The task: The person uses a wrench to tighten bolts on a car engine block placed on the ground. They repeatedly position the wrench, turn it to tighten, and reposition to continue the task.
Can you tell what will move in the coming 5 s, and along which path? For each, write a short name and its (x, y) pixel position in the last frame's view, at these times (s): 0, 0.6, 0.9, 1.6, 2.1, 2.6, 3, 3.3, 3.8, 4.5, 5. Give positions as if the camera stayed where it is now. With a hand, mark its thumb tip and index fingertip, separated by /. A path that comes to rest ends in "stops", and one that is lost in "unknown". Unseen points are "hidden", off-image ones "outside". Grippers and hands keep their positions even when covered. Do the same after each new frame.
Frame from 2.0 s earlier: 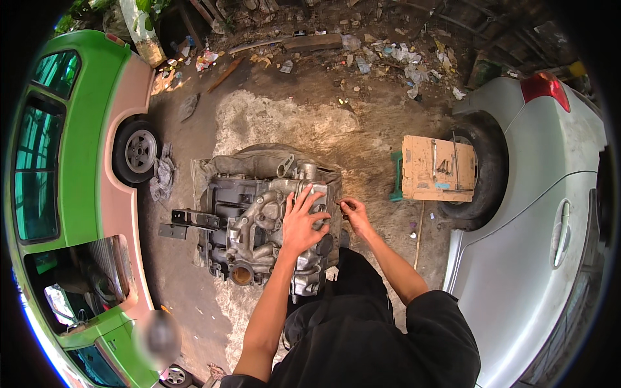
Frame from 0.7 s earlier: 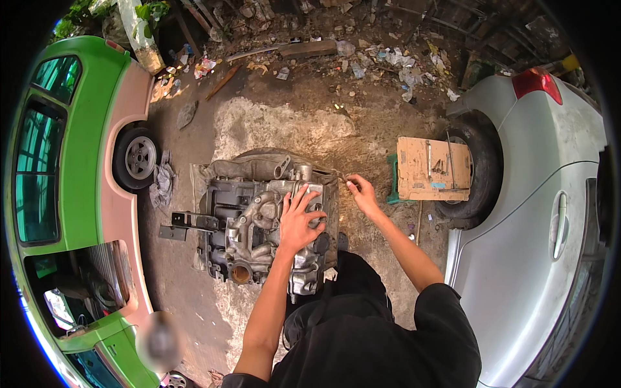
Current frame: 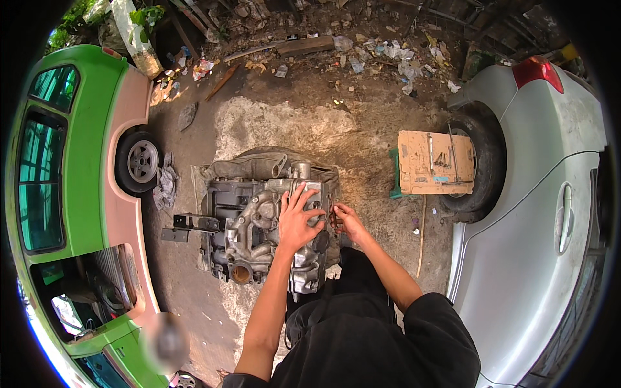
small metal wrench: (332, 207) (331, 205) (331, 206) (332, 198) (331, 179) (340, 207) (333, 206) (333, 207) (337, 194) (345, 187) (346, 201)
right hand: (334, 205)/(329, 211) (334, 203)/(332, 213) (332, 203)/(330, 214) (332, 196)/(334, 202) (339, 176)/(337, 172) (340, 201)/(336, 206) (334, 202)/(328, 208) (333, 202)/(329, 210) (336, 190)/(339, 193) (348, 186)/(354, 182) (347, 201)/(350, 202)

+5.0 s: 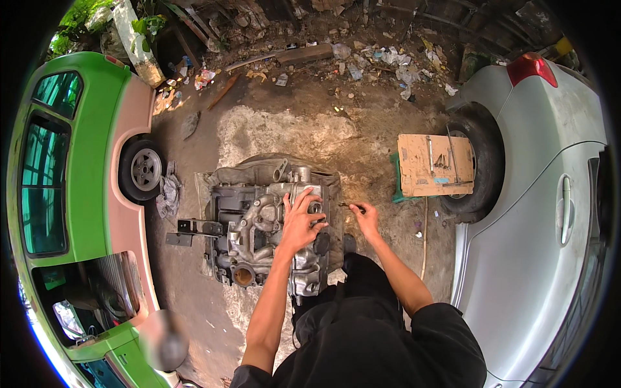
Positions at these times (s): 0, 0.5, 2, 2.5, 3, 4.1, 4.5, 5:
small metal wrench: (347, 205) (337, 210) (324, 174) (347, 193) (338, 209) (336, 212) (328, 183) (349, 196)
right hand: (348, 205)/(351, 207) (338, 206)/(335, 220) (339, 186)/(338, 180) (348, 192)/(350, 193) (337, 203)/(335, 215) (337, 207)/(331, 217) (342, 187)/(340, 184) (351, 193)/(353, 197)

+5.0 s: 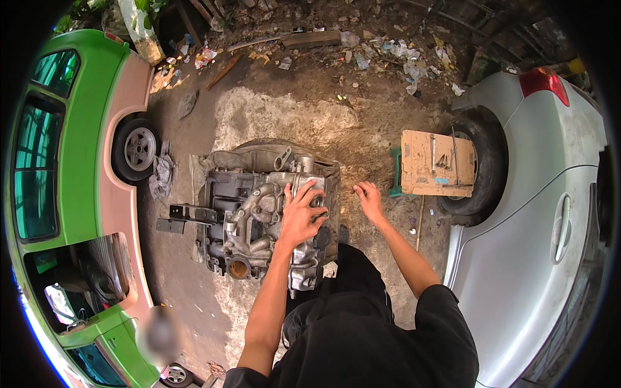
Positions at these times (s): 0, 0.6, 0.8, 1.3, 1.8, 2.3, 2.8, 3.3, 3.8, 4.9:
small metal wrench: (349, 188) (335, 203) (333, 203) (333, 205) (338, 186) (341, 172) (340, 202) (335, 203) (333, 202) (320, 162)
right hand: (351, 186)/(353, 189) (336, 199)/(332, 212) (336, 198)/(330, 211) (334, 198)/(329, 211) (338, 183)/(340, 186) (352, 171)/(354, 167) (340, 206)/(335, 205) (334, 206)/(329, 206) (334, 206)/(329, 202) (339, 165)/(329, 165)

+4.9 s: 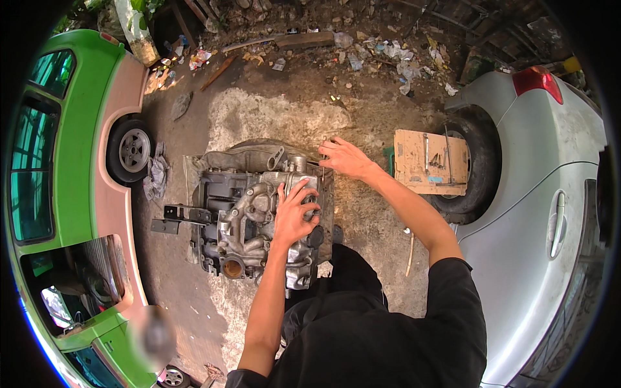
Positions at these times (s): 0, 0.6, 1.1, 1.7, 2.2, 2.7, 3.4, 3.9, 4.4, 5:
small metal wrench: (313, 162) (329, 196) (327, 197) (326, 199) (326, 198) (326, 199) (326, 199) (328, 171) (339, 167) (330, 203)
right hand: (332, 165)/(322, 165) (330, 209)/(329, 190) (326, 209)/(330, 190) (326, 214)/(329, 194) (325, 215)/(330, 193) (326, 216)/(331, 190) (328, 218)/(330, 191) (342, 176)/(333, 172) (354, 168)/(350, 162) (327, 212)/(329, 200)

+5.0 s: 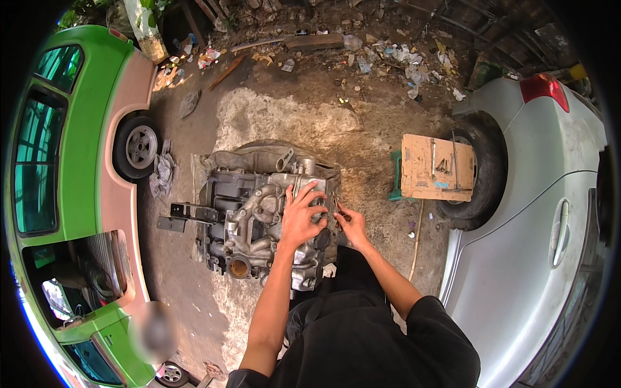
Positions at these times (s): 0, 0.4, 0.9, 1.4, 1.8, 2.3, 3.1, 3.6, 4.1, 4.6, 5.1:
small metal wrench: (337, 206) (335, 206) (339, 194) (339, 174) (342, 205) (337, 205) stops
right hand: (333, 214)/(336, 202) (331, 215)/(334, 203) (344, 197)/(338, 192) (349, 171)/(345, 167) (339, 210)/(340, 199) (334, 210)/(336, 201) (340, 206)/(336, 196) stops

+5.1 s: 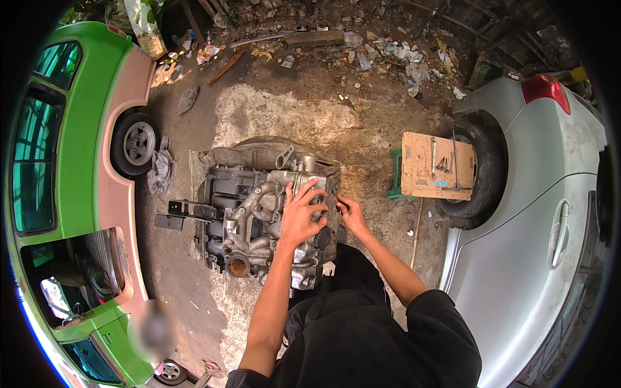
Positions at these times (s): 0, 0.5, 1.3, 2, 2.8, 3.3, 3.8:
small metal wrench: (337, 199) (337, 197) (337, 200) (324, 163) (339, 209) stops
right hand: (338, 205)/(335, 195) (340, 201)/(335, 191) (337, 205)/(335, 195) (340, 176)/(335, 175) (341, 211)/(336, 209) (338, 208)/(332, 205) (336, 208)/(330, 207)

